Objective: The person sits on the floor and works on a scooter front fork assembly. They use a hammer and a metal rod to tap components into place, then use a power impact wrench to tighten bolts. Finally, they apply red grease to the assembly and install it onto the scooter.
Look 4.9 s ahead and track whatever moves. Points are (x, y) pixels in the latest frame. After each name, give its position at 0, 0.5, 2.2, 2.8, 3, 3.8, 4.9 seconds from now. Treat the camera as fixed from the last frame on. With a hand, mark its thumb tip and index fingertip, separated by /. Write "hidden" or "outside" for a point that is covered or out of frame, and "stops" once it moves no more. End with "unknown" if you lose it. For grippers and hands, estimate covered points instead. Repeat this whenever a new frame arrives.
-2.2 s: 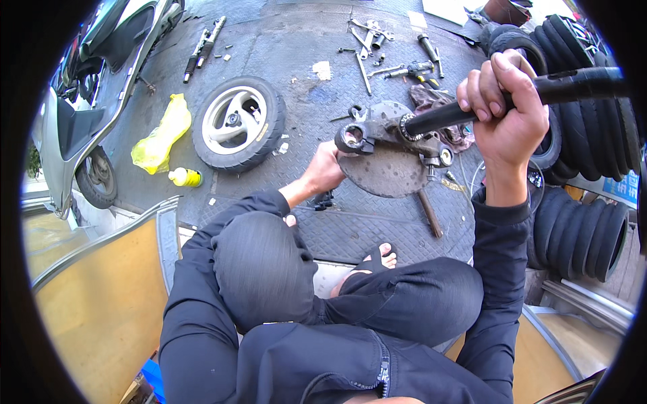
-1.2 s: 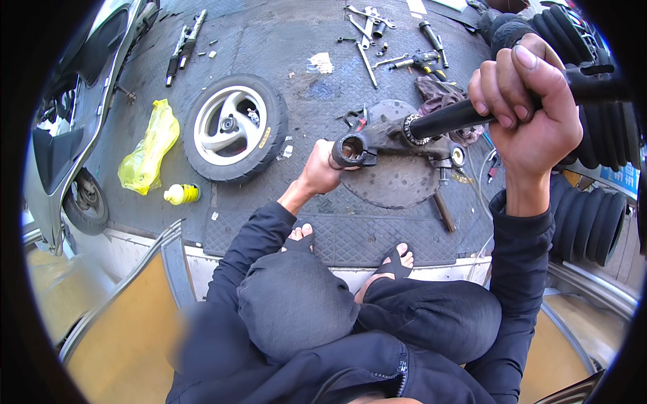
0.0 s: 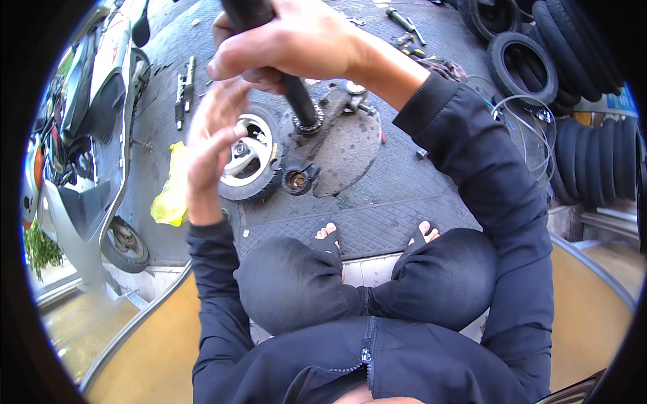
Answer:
scooter front fork assembly: (308, 125) (295, 116) (271, 137) (281, 138) (277, 145) (284, 142) (242, 106)
short sledge hammer: (422, 155) (438, 156) (378, 169) (395, 149) (382, 166) (401, 166) (419, 83)
steel clamp bolt: (366, 108) (345, 102) hidden hidden hidden hidden (269, 91)
left hand: (256, 135)/(254, 93) outside (302, 3)/outside outside (298, 5)/outside (300, 4)/outside (262, 1)/outside
right hand: (203, 68)/(214, 66) (446, 163)/(458, 147) (359, 213)/(377, 193) (340, 207)/(354, 183) (360, 208)/(378, 187) (360, 210)/(377, 191) (399, 128)/(421, 121)

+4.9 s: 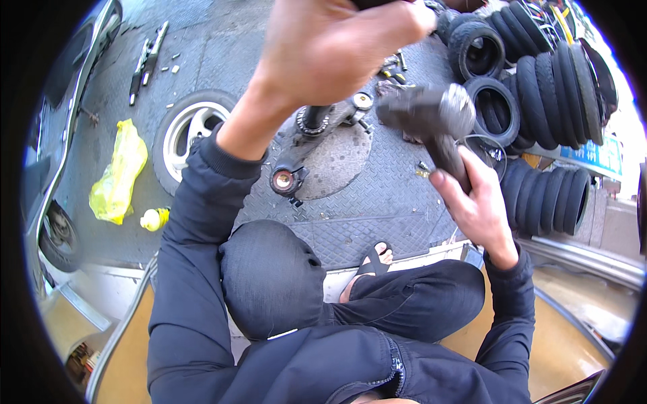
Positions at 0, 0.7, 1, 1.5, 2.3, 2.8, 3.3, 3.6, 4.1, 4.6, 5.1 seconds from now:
scooter front fork assembly: (314, 126) (359, 139) (363, 142) (340, 145) (275, 136) (262, 141) (245, 152) (271, 120) (341, 99) (330, 138) (326, 121)
short sledge hammer: (437, 131) (415, 123) (410, 165) (414, 167) (412, 166) (399, 156) stops
steel clamp bolt: hidden hidden hidden hidden (319, 47) (319, 47) (308, 46) (341, 56) (383, 127) (364, 161) (347, 148)
steel clamp bolt: (365, 125) (410, 141) (402, 143) (389, 147) (304, 102) (274, 102) (252, 127) (278, 90) (356, 69) (351, 102) (346, 88)
left hand: (417, 17)/outside (426, 8)/outside (437, 23)/outside outside/(394, 6) (119, 47)/(115, 54) (91, 80)/(103, 139) (95, 77)/(102, 164) (117, 60)/(142, 49) outside outside outside
right hand: (425, 178)/(437, 171) (403, 156)/(418, 161) (393, 205)/(409, 196) (413, 197)/(425, 199) (411, 183)/(419, 180) (378, 138)/(382, 133) (313, 50)/(313, 49) (328, 70)/(324, 65) (359, 162)/(360, 141) (345, 174)/(347, 155) (331, 164)/(333, 152)

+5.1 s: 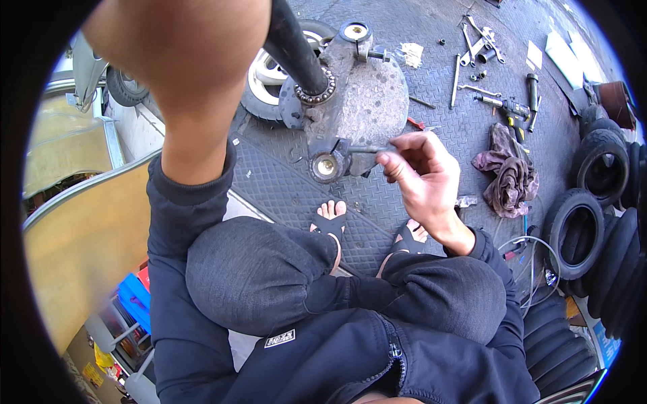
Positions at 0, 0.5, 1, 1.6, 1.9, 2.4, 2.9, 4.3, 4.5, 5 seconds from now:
scooter front fork assembly: (317, 89) (327, 87) (381, 68) (375, 72) (314, 80) (301, 93) (307, 92) (491, 121) (472, 115) (438, 100)
scooter wheel with white rim: (273, 73) (273, 73) (273, 73) (273, 73) (273, 73) (273, 73) (273, 73) (294, 0) (286, 8) (301, 63)
steel clamp bolt: (368, 149) (365, 153) (375, 158) (373, 152) (477, 126) hidden hidden hidden hidden hidden
steel clamp bolt: (378, 56) (393, 52) (439, 39) (430, 40) (365, 47) (355, 81) (394, 116) hidden hidden hidden
right hand: (373, 161)/(386, 150) (368, 163)/(372, 156) (354, 161)/(371, 159) (353, 172)/(362, 156) (434, 141)/(443, 142) (474, 58)/(469, 62) (315, 4)/outside (623, 131)/(611, 77) (616, 138)/(606, 95) (594, 111)/(591, 89)

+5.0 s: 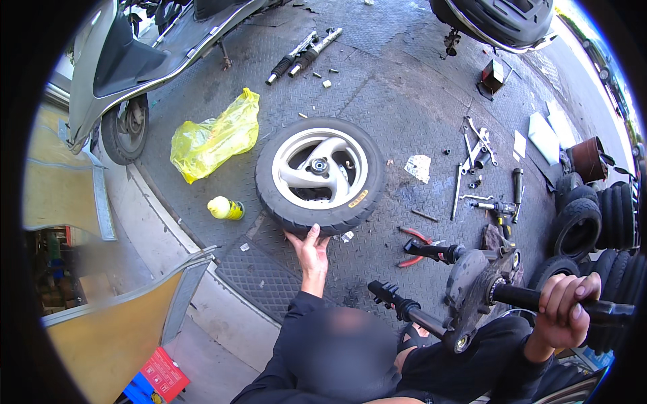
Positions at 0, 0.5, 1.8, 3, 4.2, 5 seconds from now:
scooter front fork assembly: (490, 292) (508, 274) (442, 244) (508, 336) (435, 272) (438, 274)
scooter wheel with white rim: (319, 174) (342, 183) (309, 185) stops
steel clamp bolt: hidden hidden hidden (453, 248) (396, 195) (395, 200)
left hand: (317, 228)/(287, 223) (363, 228)/(341, 228) (362, 280)/(363, 257) (608, 278)/(630, 153) (462, 102)/outside (464, 116)/(402, 2)
right hand: (575, 308)/(579, 292) (593, 274)/(596, 261) (501, 240)/(486, 205) (449, 259)/(458, 252) (405, 193)/(416, 187) (404, 199)/(417, 197)

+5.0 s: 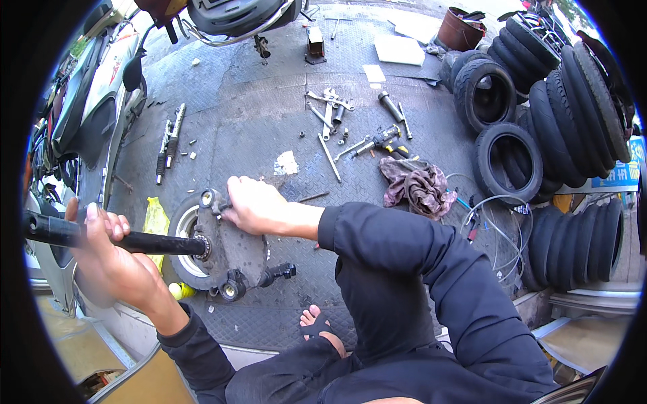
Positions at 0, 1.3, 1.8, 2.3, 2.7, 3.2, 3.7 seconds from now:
scooter front fork assembly: (207, 246) (206, 249) (194, 249) (171, 263) (167, 264) (193, 249) (195, 247)
steel clamp bolt: (222, 213) (216, 213) (231, 202) (239, 197) (240, 197) (230, 202) (235, 198)
left hand: (93, 211)/(81, 195) (92, 216)/(91, 207) (96, 210)/(80, 196) stops
right hand: (226, 208)/(240, 199) (228, 217)/(234, 194) (235, 209)/(235, 188) (234, 207)/(240, 193) (235, 209)/(241, 191) (236, 211)/(238, 192) (243, 201)/(243, 185)

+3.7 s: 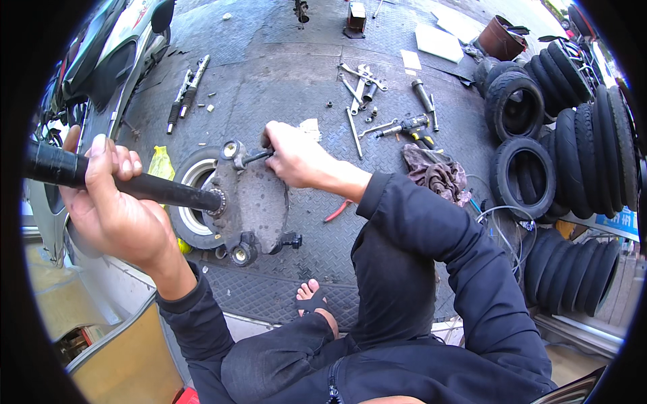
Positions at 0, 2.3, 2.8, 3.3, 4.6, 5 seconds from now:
scooter front fork assembly: (220, 202) hidden hidden (226, 199) (191, 229) (187, 234)
steel clamp bolt: hidden (368, 224) (366, 226) (351, 198) (259, 154) (260, 154)
steel clamp bolt: (258, 156) (361, 223) stops
right hand: (268, 160)/(272, 143) (365, 232)/(373, 228) (362, 234)/(371, 227) (356, 204)/(360, 196) (257, 141)/(271, 160) (261, 142)/(275, 163)

